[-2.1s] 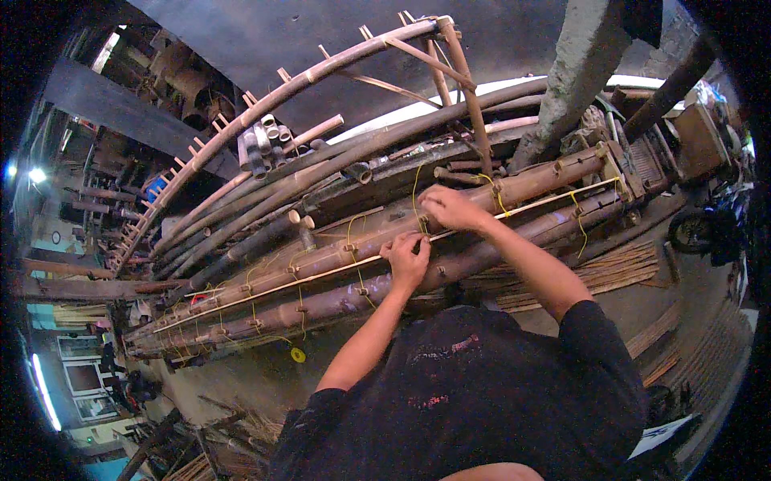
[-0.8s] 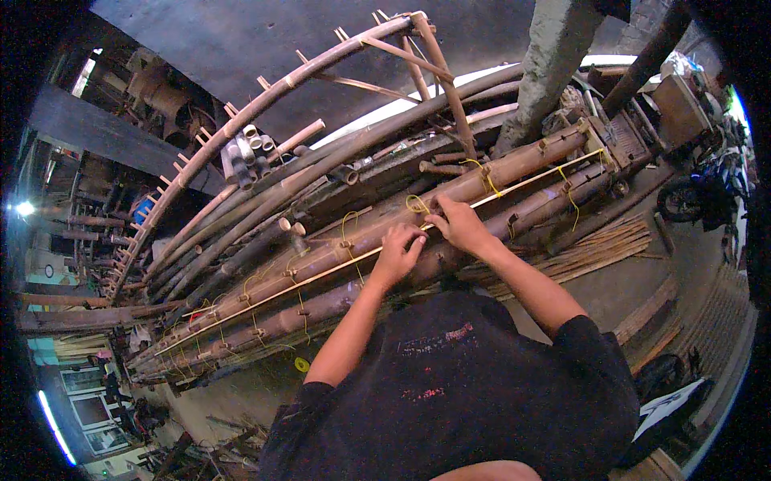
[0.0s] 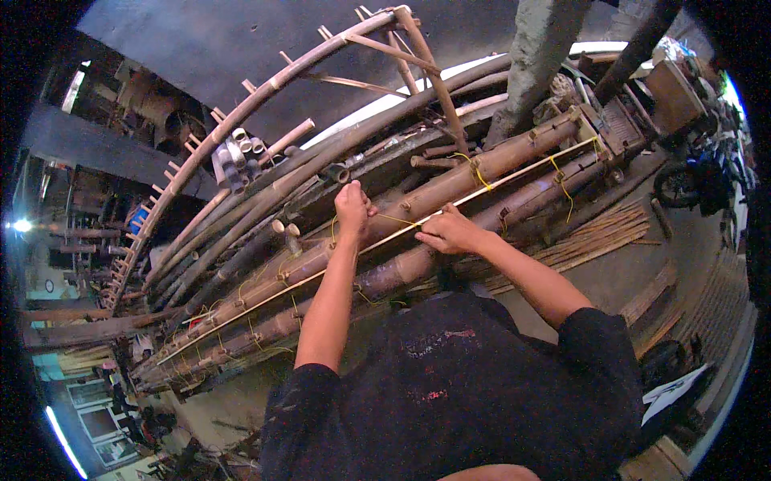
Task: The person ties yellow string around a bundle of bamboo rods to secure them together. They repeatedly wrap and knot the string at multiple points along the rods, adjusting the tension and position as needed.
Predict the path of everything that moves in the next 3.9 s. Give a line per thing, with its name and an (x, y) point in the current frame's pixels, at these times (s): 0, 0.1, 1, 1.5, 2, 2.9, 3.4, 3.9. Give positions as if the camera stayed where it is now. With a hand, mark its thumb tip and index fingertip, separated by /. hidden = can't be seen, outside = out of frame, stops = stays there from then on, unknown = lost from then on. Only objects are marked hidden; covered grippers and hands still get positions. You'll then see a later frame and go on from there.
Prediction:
yellow string: (400, 221) (400, 220) (408, 214) (413, 226) (419, 225) (420, 215) (410, 221) (409, 226)
left hand: (356, 179)/(361, 192) (365, 180)/(367, 191) (415, 226)/(410, 219) (415, 241)/(407, 225) (364, 209)/(373, 217) (398, 211)/(411, 226) (411, 235)/(407, 224) (402, 219)/(404, 226)
right hand: (420, 239)/(434, 238) (420, 236)/(432, 235) (417, 226)/(418, 216) (423, 222)/(424, 213) (446, 227)/(457, 230) (421, 214)/(422, 208) (418, 227)/(418, 219) (418, 232)/(419, 224)

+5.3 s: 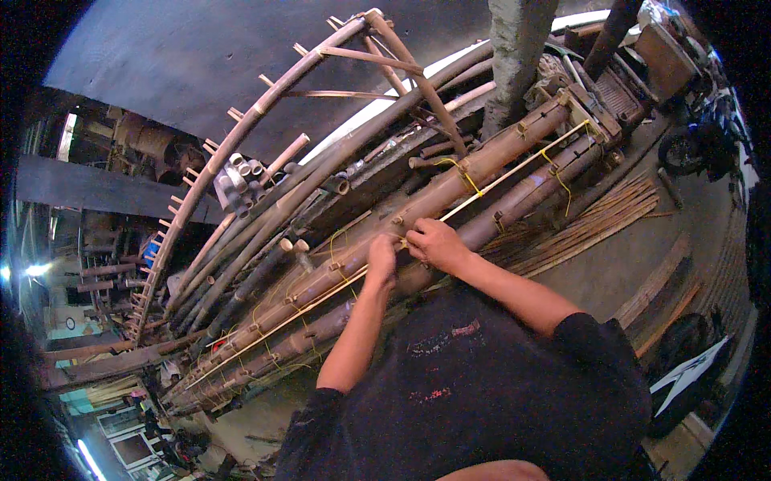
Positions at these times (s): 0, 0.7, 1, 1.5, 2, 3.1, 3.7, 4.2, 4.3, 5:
yellow string: (402, 242) (393, 218) (399, 209) (400, 222) stops
yellow string: (336, 259) (336, 259) (336, 259) (336, 259) (336, 259) (336, 259) (336, 259) (336, 259) (336, 259) (378, 272)
left hand: (391, 231)/(398, 233) (391, 254)/(385, 245) (389, 254)/(386, 245) (380, 239)/(374, 229) (630, 255)/(632, 243) (631, 397)/(632, 398) (527, 446)/(523, 448) (417, 421)/(405, 418) (402, 417)/(388, 412) (334, 346)/(315, 324)
right hand: (413, 249)/(411, 238) (391, 215)/(393, 206) (394, 208)/(397, 199) (501, 253)/(503, 247) (578, 334)/(577, 334) (513, 369)/(508, 367) (479, 349)/(473, 343) (445, 331)/(445, 321) (439, 337)/(442, 328) (391, 297)/(382, 296)

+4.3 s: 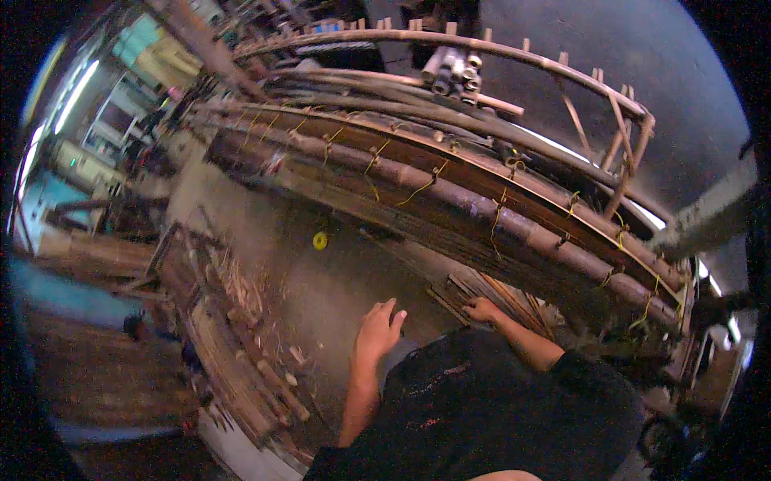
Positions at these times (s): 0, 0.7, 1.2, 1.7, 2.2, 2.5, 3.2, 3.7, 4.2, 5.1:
yellow string: (502, 201) (515, 219) (515, 180) (504, 163) (507, 191) (511, 186) (511, 186) (511, 186) (515, 178) (492, 155)
left hand: (403, 312)/(391, 298) (448, 205)/(457, 178) (508, 198)/(512, 186) (504, 185)/(500, 188) (527, 163)/(522, 163) (483, 180)/(492, 177) (487, 183)/(492, 181) (508, 175)/(504, 182) (502, 182)/(499, 181) (502, 192)/(500, 186)
right hand: (462, 307)/(467, 306) (505, 235)/(497, 228) (504, 181)/(496, 184) (516, 156)/(510, 172) (490, 211)/(496, 211) (481, 205)/(487, 194) (491, 196)/(496, 198) (484, 198)/(494, 194) (512, 185)/(516, 189) (499, 158)/(493, 160)

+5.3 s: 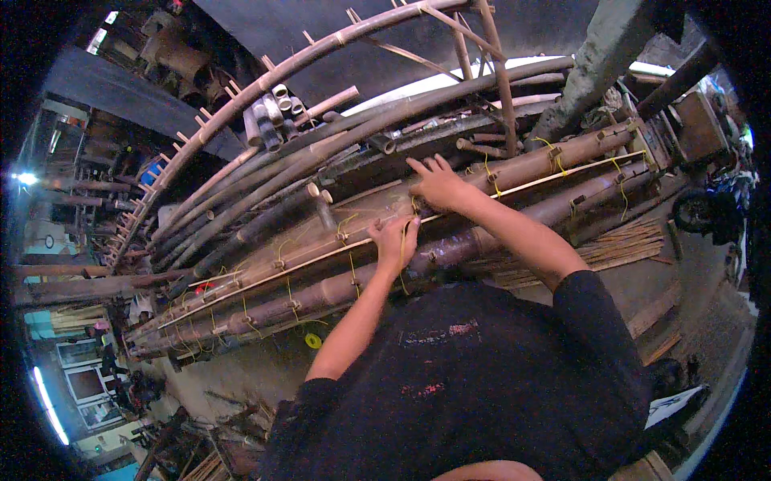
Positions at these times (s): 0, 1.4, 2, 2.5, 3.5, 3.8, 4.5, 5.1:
yellow string: (407, 222) (410, 224) (417, 223) (406, 222) (417, 240) (422, 212) (435, 226) (428, 204)
left hand: (417, 223)/(414, 219) (414, 238)/(412, 224) (387, 224)/(389, 230) (363, 178)/(363, 195) (408, 225)/(414, 219) (413, 234)/(418, 220) (424, 228)/(421, 235) (388, 197)/(406, 211)
right hand: (409, 197)/(410, 181) (417, 221)/(416, 210) (450, 230)/(456, 227) (434, 239)/(446, 241) (422, 236)/(420, 223) (429, 217)/(433, 211) (469, 219)/(472, 214) (431, 221)/(429, 215)

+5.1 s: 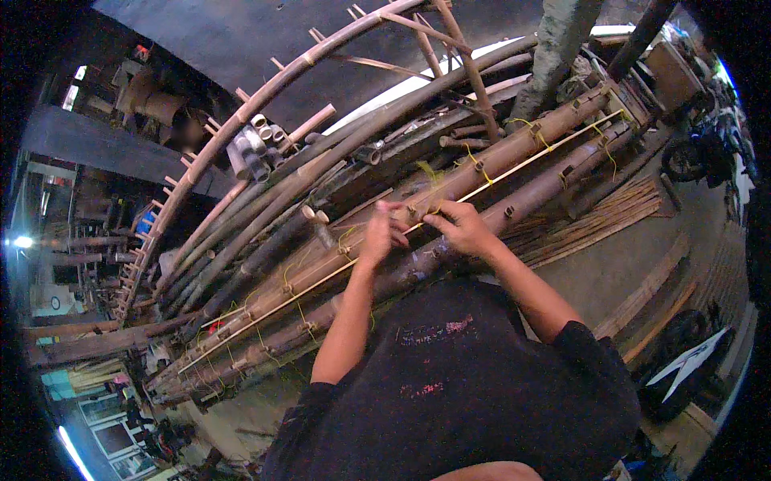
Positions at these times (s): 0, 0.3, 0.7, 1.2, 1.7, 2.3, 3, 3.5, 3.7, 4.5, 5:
yellow string: (424, 202) (414, 222) (414, 222) (412, 224) (427, 211) (413, 219) (425, 233) (430, 246) stops
yellow string: (346, 250) (346, 250) (346, 250) (346, 250) (346, 250) (346, 250) (346, 250) (346, 250) (346, 250) (335, 258) (353, 266)
left hand: (384, 201)/(404, 212) (419, 239)/(414, 230) (412, 229)/(409, 223) (405, 222)/(408, 228) (414, 216)/(420, 224) (412, 227)/(407, 223) (406, 238)/(402, 226) (406, 239)/(405, 228) (351, 231)/(351, 226) (359, 257)/(358, 253) (339, 211)/(340, 208)
right hand: (430, 218)/(427, 212) (421, 219)/(423, 212) (421, 224)/(419, 214) (421, 233)/(418, 220) (426, 215)/(426, 206) (422, 229)/(422, 217) (432, 252)/(431, 244) (438, 270)/(445, 269) (392, 300)/(398, 301) (325, 227)/(338, 236) (377, 303)/(379, 294)

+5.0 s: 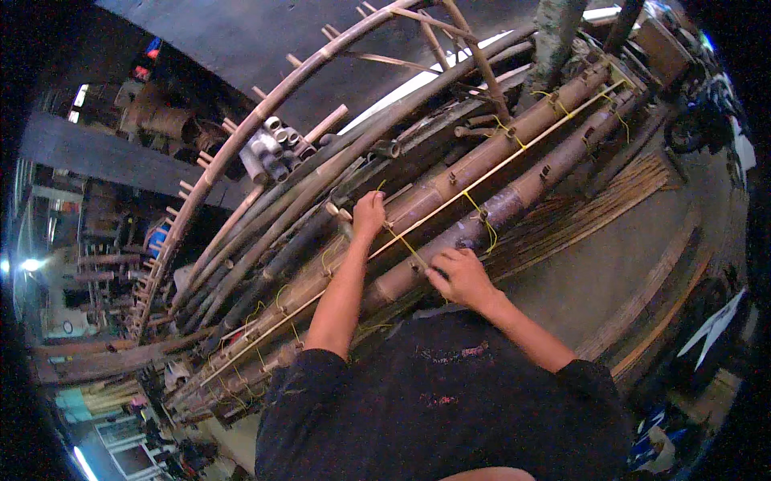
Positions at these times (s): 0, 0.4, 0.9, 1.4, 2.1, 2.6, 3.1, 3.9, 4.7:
yellow string: (401, 239) (396, 228) (396, 228) (396, 228) (396, 228) (378, 229) (390, 222) (393, 224) (408, 244)
left hand: (378, 190)/(378, 189) (373, 252)/(371, 242) (377, 251)/(379, 239) (374, 227)/(378, 234) (401, 245)/(397, 240) (401, 242)/(395, 236) (405, 237)/(400, 234) (397, 231)/(399, 226) (398, 246)/(395, 244)
right hand: (431, 273)/(432, 265) (396, 277)/(389, 266) (393, 254)/(397, 248) (388, 264)/(386, 250) (428, 205)/(423, 217) (375, 231)/(379, 242) (384, 196)/(394, 206) (409, 233)/(405, 223) (422, 240)/(426, 234)

